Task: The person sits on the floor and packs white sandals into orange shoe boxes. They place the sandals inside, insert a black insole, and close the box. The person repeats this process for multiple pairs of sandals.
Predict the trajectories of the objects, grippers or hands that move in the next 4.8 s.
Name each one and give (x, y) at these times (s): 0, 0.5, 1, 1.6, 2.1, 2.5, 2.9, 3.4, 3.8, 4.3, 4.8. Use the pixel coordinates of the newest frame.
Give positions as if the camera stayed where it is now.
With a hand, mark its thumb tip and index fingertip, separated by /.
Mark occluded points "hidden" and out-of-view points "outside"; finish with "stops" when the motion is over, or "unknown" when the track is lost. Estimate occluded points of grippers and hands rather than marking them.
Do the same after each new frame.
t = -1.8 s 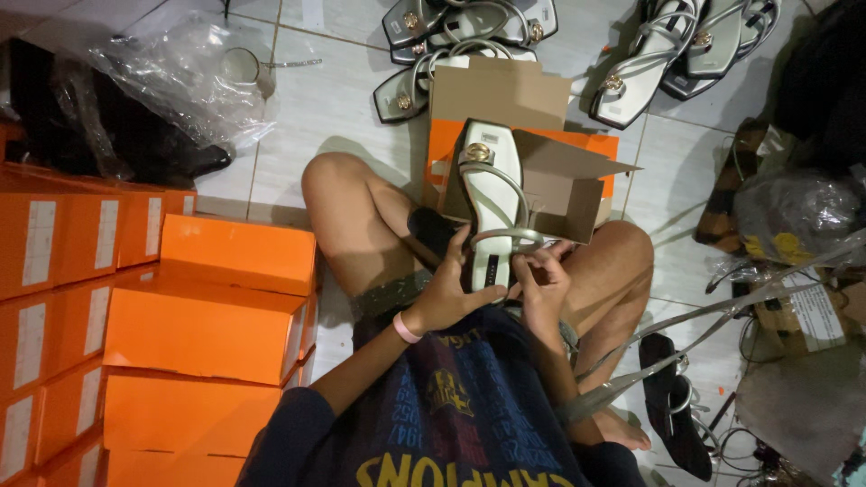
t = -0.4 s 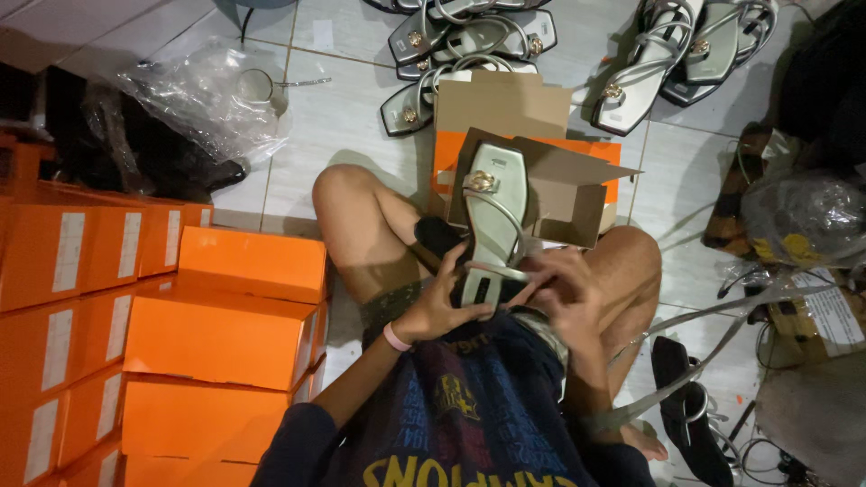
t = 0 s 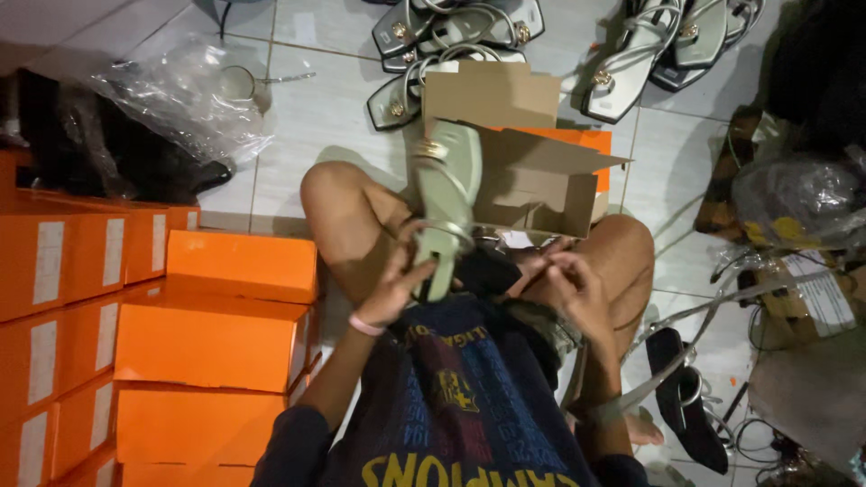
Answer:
white sandal with gold ornament: (444, 206) (392, 328) (387, 317) stops
white sandal with gold ornament: (484, 271) (469, 248) (516, 264) (503, 242) (504, 231) (502, 234) (493, 216) (464, 246) (462, 261) (451, 261) (463, 255)
left hand: (437, 267)/(432, 225) (365, 347)/(374, 320) (453, 283)/(463, 240) (491, 261)/(490, 236) (482, 258)/(478, 231) (484, 263)/(483, 238) (474, 227)/(476, 223) (484, 258)/(479, 253) (474, 272)/(467, 269) (448, 292)/(448, 281) (464, 291)/(467, 284)
right hand: (548, 267)/(550, 253) (509, 272)/(516, 242) (589, 251)/(602, 246) (572, 259)/(576, 238) (760, 345)/(772, 337) (533, 249)/(523, 244) (530, 216)/(519, 214) (501, 260)/(490, 252) (492, 271)/(478, 260) (503, 303)/(502, 305) (505, 299)/(501, 299)

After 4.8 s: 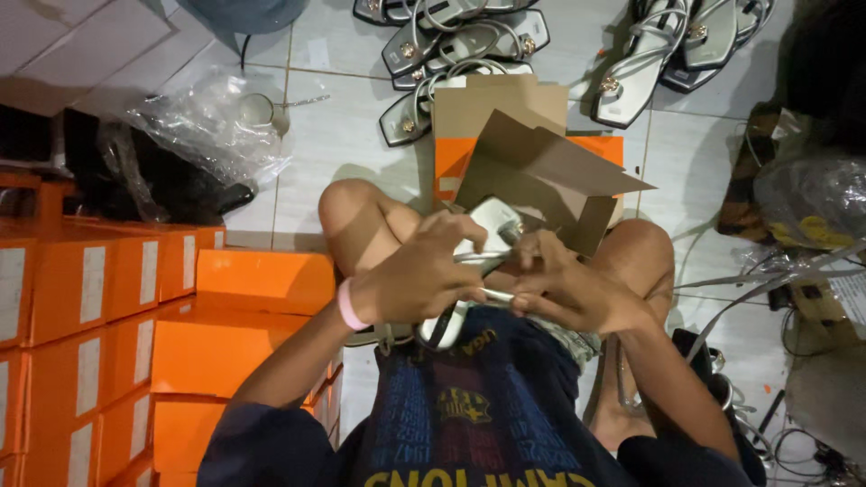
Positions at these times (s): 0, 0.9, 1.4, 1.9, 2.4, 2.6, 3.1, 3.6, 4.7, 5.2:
white sandal with gold ornament: (474, 268) (503, 299) (523, 283) (524, 276) (540, 271) (516, 289) (541, 295) (505, 295) (513, 305) (522, 294)
left hand: (477, 302)/(480, 295) (465, 295)/(456, 283) (500, 304)/(497, 288) (511, 309)/(501, 291) (492, 298)/(482, 296) (523, 306)/(510, 293) (505, 313)/(493, 311) (515, 324)/(511, 308) (528, 326)/(518, 305) (492, 329)/(489, 306)
right hand: (519, 309)/(515, 308) (520, 315)/(519, 321) (515, 302)/(516, 305) (519, 304)/(521, 306) (547, 309)/(544, 310) (534, 308)/(527, 298) (572, 322)/(571, 325) (553, 330)/(555, 332) (533, 319)/(535, 320) (534, 324)/(537, 329)

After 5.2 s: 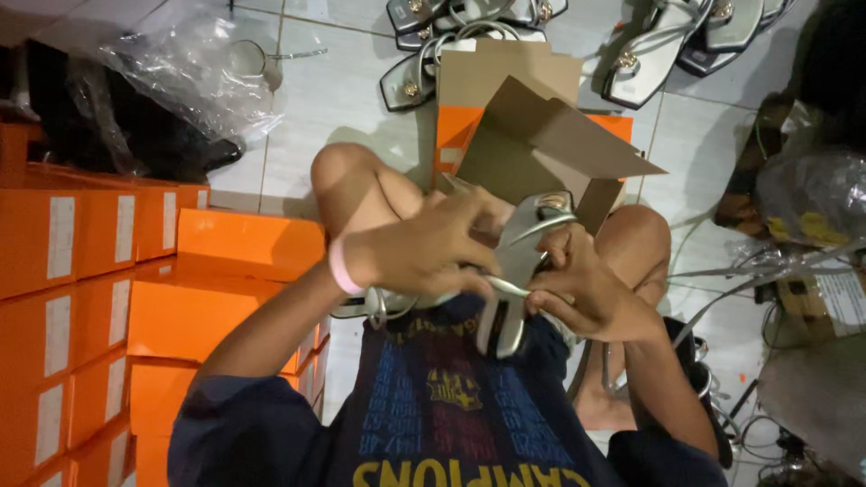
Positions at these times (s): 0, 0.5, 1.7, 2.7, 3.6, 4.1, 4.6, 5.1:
white sandal with gold ornament: (520, 273) (534, 280) (483, 263) (518, 278) (516, 272) (501, 266) (491, 262) (480, 262)
left hand: (488, 306)/(486, 283) (484, 306)/(476, 295) (511, 298)/(516, 277) (477, 291)/(478, 276) (527, 299)/(530, 272) (522, 299)/(522, 275) (502, 300)/(499, 291) (474, 289)/(465, 279)
right hand: (529, 303)/(531, 309) (553, 315)/(547, 310) (525, 305)/(525, 290) (539, 307)/(538, 307) (524, 303)/(525, 294) (543, 303)/(538, 294) (559, 312)/(550, 304) (544, 301)/(548, 291)

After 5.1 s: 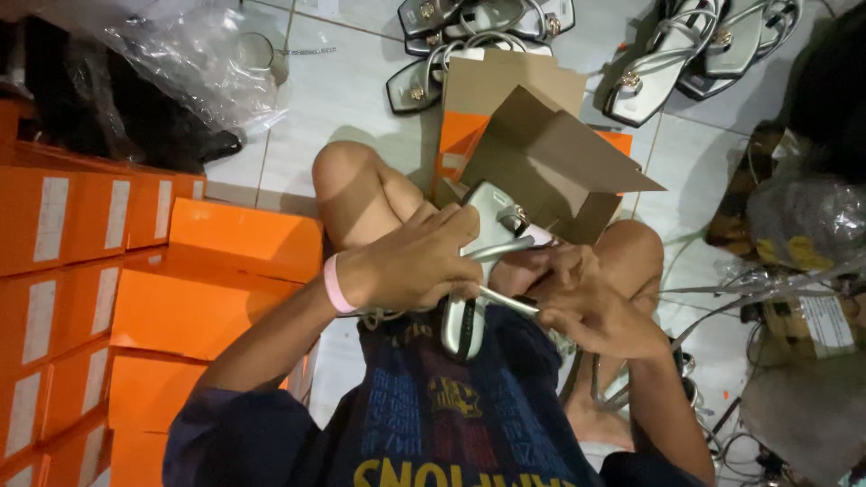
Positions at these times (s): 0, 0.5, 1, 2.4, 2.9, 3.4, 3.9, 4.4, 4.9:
white sandal with gold ornament: (480, 268) (501, 289) (523, 241) (511, 227) (510, 229) (507, 225) (508, 224) (506, 223) (513, 247)
left hand: (473, 295)/(464, 285) (486, 291)/(474, 279) (493, 265)/(504, 254) (495, 282)/(483, 231) (494, 281)/(478, 230) (487, 276)/(474, 227) (491, 282)/(477, 229) (481, 276)/(472, 230) (461, 269)/(469, 237)
right hand: (542, 310)/(546, 300) (533, 308)/(532, 314) (537, 248)/(528, 247) (540, 243)/(542, 229) (539, 242)/(536, 234) (546, 245)/(543, 234) (542, 238)/(541, 228) (573, 232)/(567, 219) (601, 203)/(577, 190)

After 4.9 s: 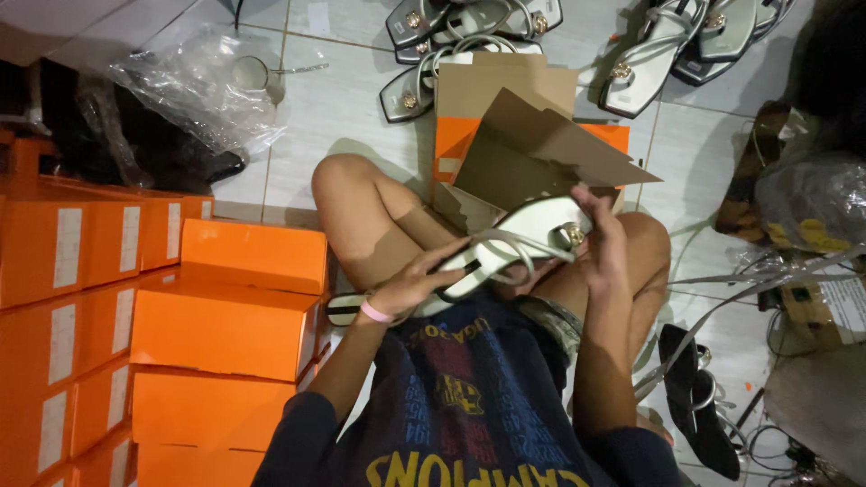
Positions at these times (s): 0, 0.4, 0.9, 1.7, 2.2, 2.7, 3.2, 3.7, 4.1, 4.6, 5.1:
white sandal with gold ornament: (379, 306) (402, 299) (397, 294) (418, 236) (511, 183) (516, 183) stops
white sandal with gold ornament: (516, 246) (535, 221) (567, 216) (611, 221) (646, 223) (565, 211) (566, 233) (571, 250) (563, 247) (562, 250) (550, 243)
left hand: (463, 271)/(471, 239) (389, 299)/(371, 237) (389, 312)/(372, 269) (403, 197)/(399, 191) (482, 175)/(482, 154) (498, 228)/(504, 164) (515, 269)/(513, 231) (544, 256)/(538, 238) (531, 242)/(530, 233) (533, 248)/(528, 240) (508, 247)/(517, 266)
right hand: (602, 197)/(578, 186) (608, 222)/(613, 198) (640, 230)/(646, 208) (673, 255)/(680, 232) (691, 270)/(712, 237) (640, 226)/(642, 204) (628, 186)/(615, 182) (609, 191)/(601, 193) (590, 177)/(578, 177) (601, 176)/(587, 172) (608, 178)/(595, 172)

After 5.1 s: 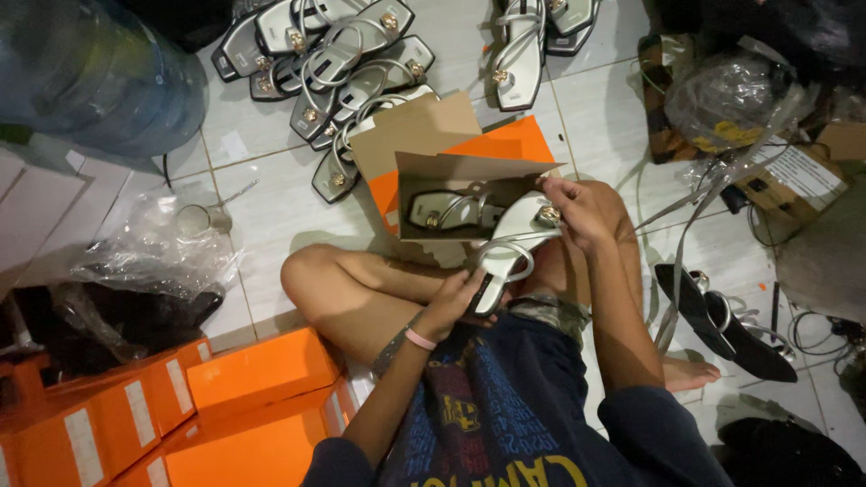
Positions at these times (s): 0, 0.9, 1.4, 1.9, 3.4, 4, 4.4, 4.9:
white sandal with gold ornament: (514, 249) (489, 206) (485, 208) (474, 205) (423, 236) (423, 236) (423, 236) hidden
left hand: (482, 267)/(500, 279) (442, 219)/(456, 174) (435, 204)/(443, 180) (422, 235)/(449, 197) (475, 233)/(474, 209) (469, 228)/(469, 215) (471, 245)/(476, 228) (448, 243)/(458, 216)
right hand: (536, 171)/(524, 171) (554, 211)/(542, 197) (508, 218)/(505, 204) (510, 232)/(498, 188) (441, 177)/(431, 128) (448, 206)/(433, 176) (465, 230)/(437, 194) (479, 241)/(451, 213)

